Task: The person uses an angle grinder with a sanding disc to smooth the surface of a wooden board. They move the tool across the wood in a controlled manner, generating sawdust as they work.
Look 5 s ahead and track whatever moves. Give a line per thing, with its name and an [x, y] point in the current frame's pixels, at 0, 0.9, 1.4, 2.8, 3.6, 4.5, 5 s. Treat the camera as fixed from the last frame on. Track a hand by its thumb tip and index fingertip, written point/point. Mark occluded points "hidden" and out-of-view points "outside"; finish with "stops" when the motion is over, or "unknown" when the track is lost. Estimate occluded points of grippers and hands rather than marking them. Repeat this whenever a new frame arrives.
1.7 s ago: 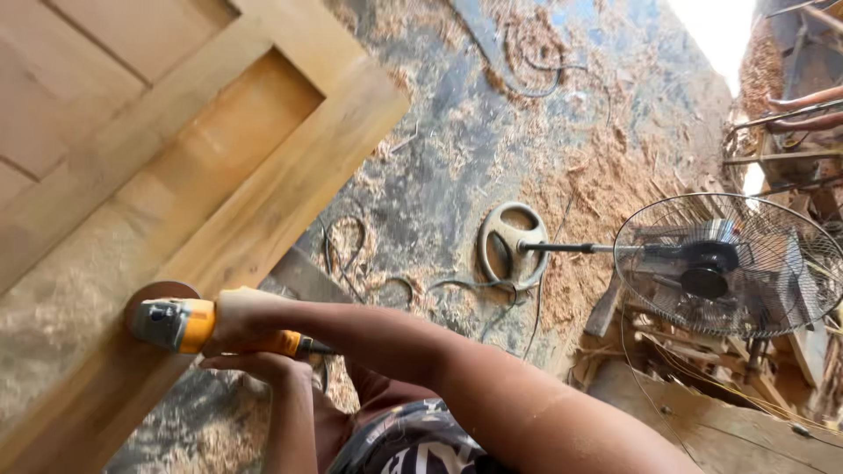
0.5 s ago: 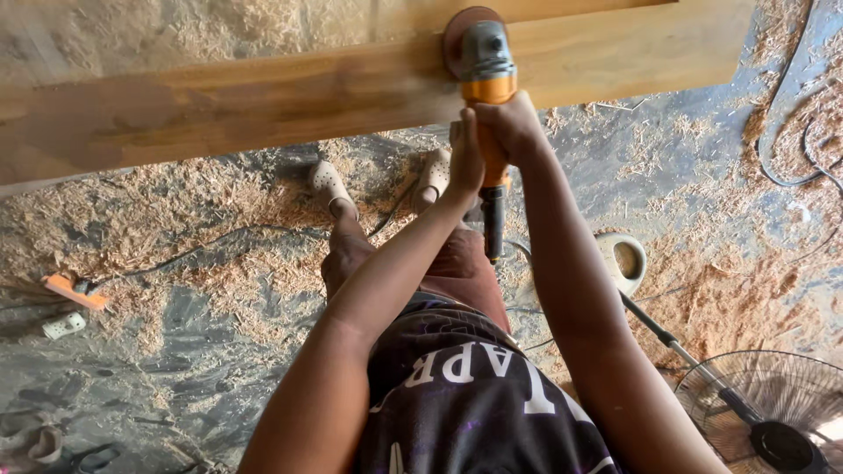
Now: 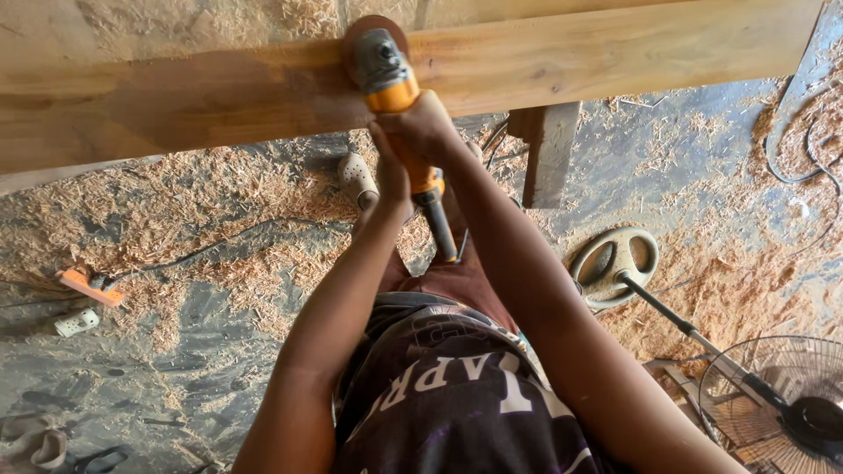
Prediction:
orange angle grinder with sanding disc: [393, 99] [510, 85] [580, 67] [255, 128] [283, 122] [572, 83] [524, 111]
left hand: [368, 129]/[405, 127] [489, 110]/[510, 126] [557, 81]/[564, 119] [245, 164]/[286, 147] [281, 151]/[329, 149] [549, 95]/[561, 128] [504, 128]/[521, 158]
right hand: [378, 121]/[386, 117] [498, 102]/[501, 105] [563, 77]/[558, 74] [238, 154]/[266, 144] [279, 152]/[297, 144] [558, 93]/[554, 93] [514, 123]/[512, 114]

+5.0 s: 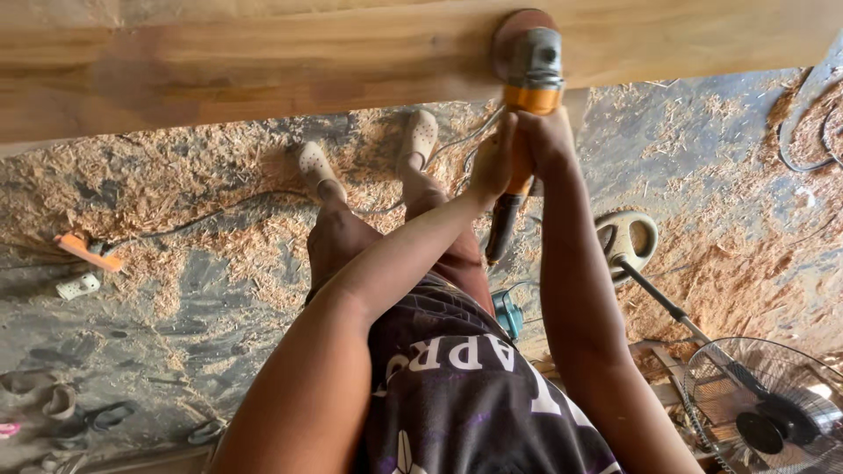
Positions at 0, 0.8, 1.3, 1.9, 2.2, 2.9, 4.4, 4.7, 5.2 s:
orange angle grinder with sanding disc: [531, 100] [329, 113] [251, 154] [500, 141] [485, 132] [300, 140] [345, 128] [241, 131] [106, 137]
left hand: [509, 117]/[525, 147] [301, 135]/[347, 140] [248, 182]/[299, 174] [475, 157]/[493, 186] [462, 148]/[482, 177] [277, 162]/[325, 166] [340, 153]/[369, 166] [235, 154]/[275, 155] [105, 171]/[158, 158]
right hand: [519, 114]/[518, 102] [306, 130]/[313, 126] [243, 182]/[257, 172] [481, 158]/[482, 153] [466, 148]/[467, 138] [277, 160]/[284, 154] [315, 146]/[321, 139] [215, 150]/[226, 148] [69, 172]/[91, 163]

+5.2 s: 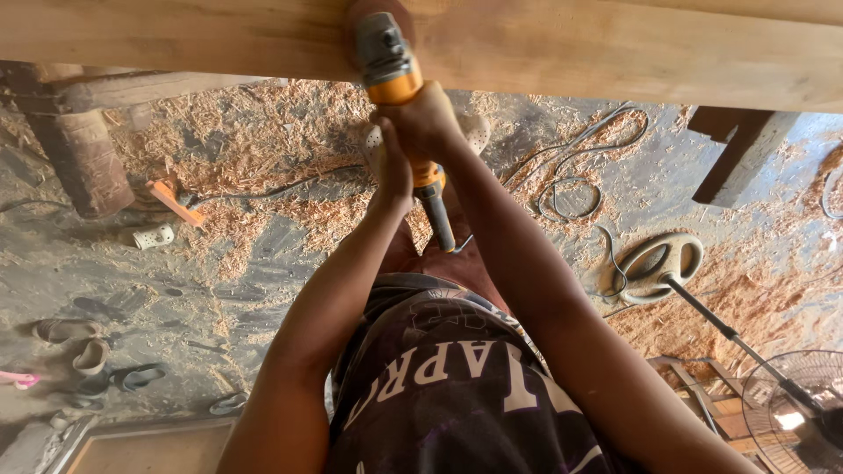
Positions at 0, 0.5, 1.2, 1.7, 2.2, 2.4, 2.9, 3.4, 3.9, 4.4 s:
orange angle grinder with sanding disc: [396, 91] [450, 136] [336, 105] [458, 102] [425, 111] [435, 111] [467, 97] [640, 75] [480, 52] [342, 56]
left hand: [383, 123]/[401, 119] [434, 157]/[447, 155] [330, 142]/[356, 132] [438, 126]/[456, 136] [418, 137]/[442, 140] [411, 138]/[435, 143] [450, 130]/[470, 141] [619, 98]/[606, 131] [463, 81]/[483, 97] [341, 92]/[374, 93]
right hand: [374, 120]/[386, 114] [425, 154]/[434, 145] [329, 135]/[346, 131] [432, 120]/[437, 117] [403, 132]/[415, 126] [402, 134]/[412, 131] [456, 123]/[462, 122] [620, 84]/[617, 84] [456, 84]/[459, 71] [336, 86]/[357, 83]

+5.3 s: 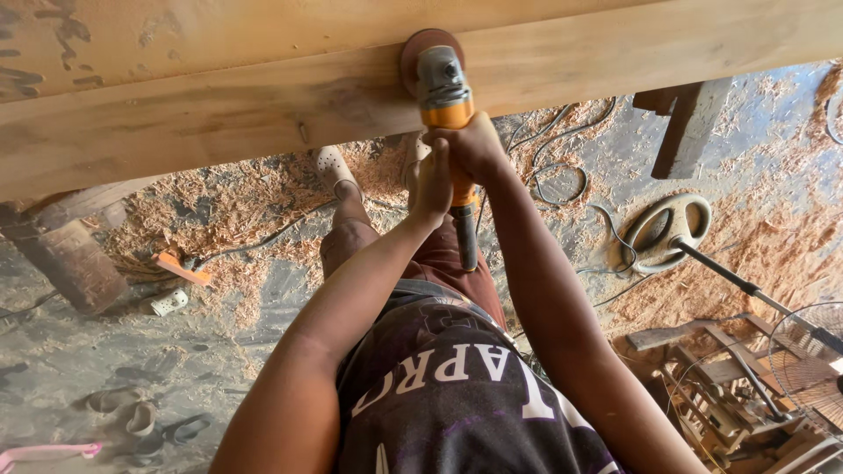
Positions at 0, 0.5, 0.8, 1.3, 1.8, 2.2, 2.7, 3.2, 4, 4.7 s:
orange angle grinder with sanding disc: [448, 116] [543, 95] [459, 83] [371, 98] [329, 124] [484, 107] [496, 109] [497, 93] [514, 107] [243, 168]
left hand: [438, 140]/[459, 150] [531, 117]/[523, 146] [448, 107]/[468, 132] [360, 128]/[391, 133] [341, 158]/[368, 153] [474, 138]/[471, 155] [490, 136]/[494, 139] [484, 117]/[497, 134] [507, 130]/[512, 146] [247, 196]/[280, 179]
right hand: [430, 138]/[434, 133] [523, 109]/[521, 106] [438, 97]/[439, 97] [344, 122]/[351, 118] [320, 156]/[335, 146] [455, 120]/[458, 113] [477, 126]/[480, 121] [482, 113]/[485, 111] [497, 125]/[495, 118] [246, 202]/[260, 186]

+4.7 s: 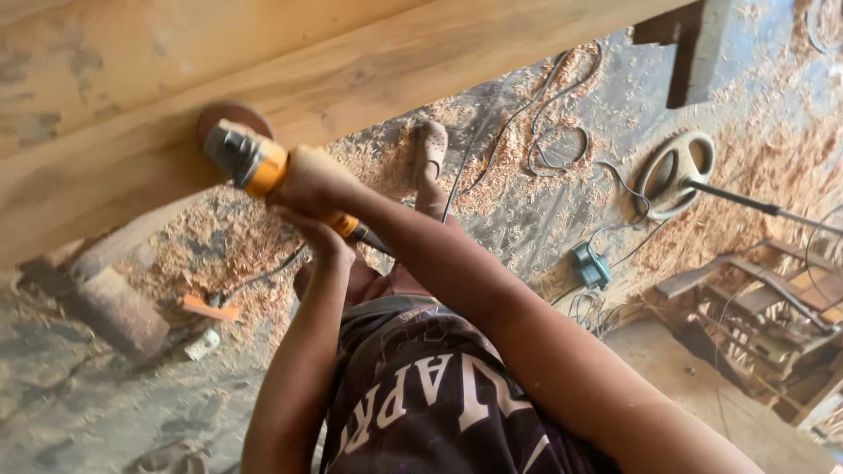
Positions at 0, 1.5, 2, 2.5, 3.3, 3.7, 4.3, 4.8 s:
orange angle grinder with sanding disc: [270, 171] outside [583, 29] outside outside outside outside outside
left hand: [278, 200]/[302, 180] [665, 18]/[646, 59] [578, 52]/[583, 64] [646, 13]/[631, 44] [684, 22]/[672, 44] outside/[663, 23] [613, 31]/[607, 32] outside
right hand: [284, 201]/[292, 184] [661, 7]/[655, 9] [591, 48]/[590, 42] [645, 0]/[641, 1] [693, 7]/[687, 6] outside [642, 10]/[639, 6] outside

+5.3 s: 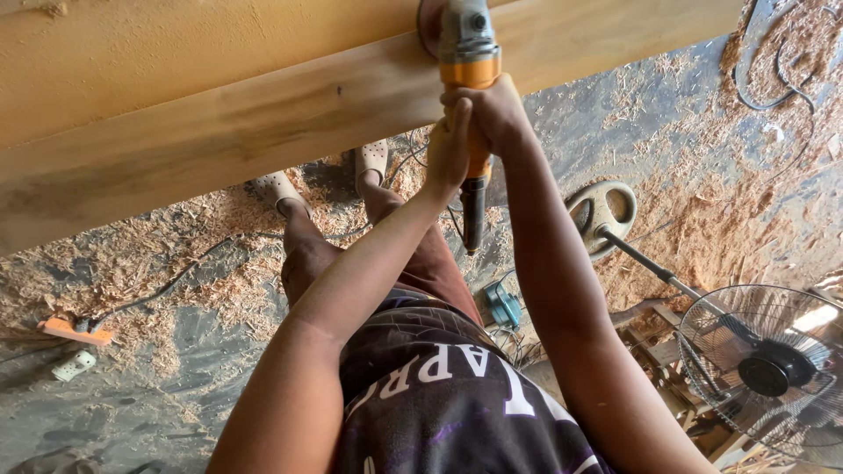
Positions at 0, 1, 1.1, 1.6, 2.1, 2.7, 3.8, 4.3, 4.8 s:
orange angle grinder with sanding disc: [470, 75] [523, 122] [501, 128] [443, 136] [349, 166] [87, 237] outside outside outside
left hand: [464, 104]/[475, 123] [518, 146]/[518, 156] [493, 151]/[496, 161] [431, 162]/[453, 165] [355, 186]/[378, 187] [99, 260]/[158, 265] outside outside outside
right hand: [448, 97]/[451, 92] [508, 138]/[506, 131] [483, 145]/[483, 137] [427, 162]/[430, 153] [325, 193]/[327, 188] [75, 261]/[85, 253] outside [175, 306]/[185, 302] [359, 251]/[347, 258]

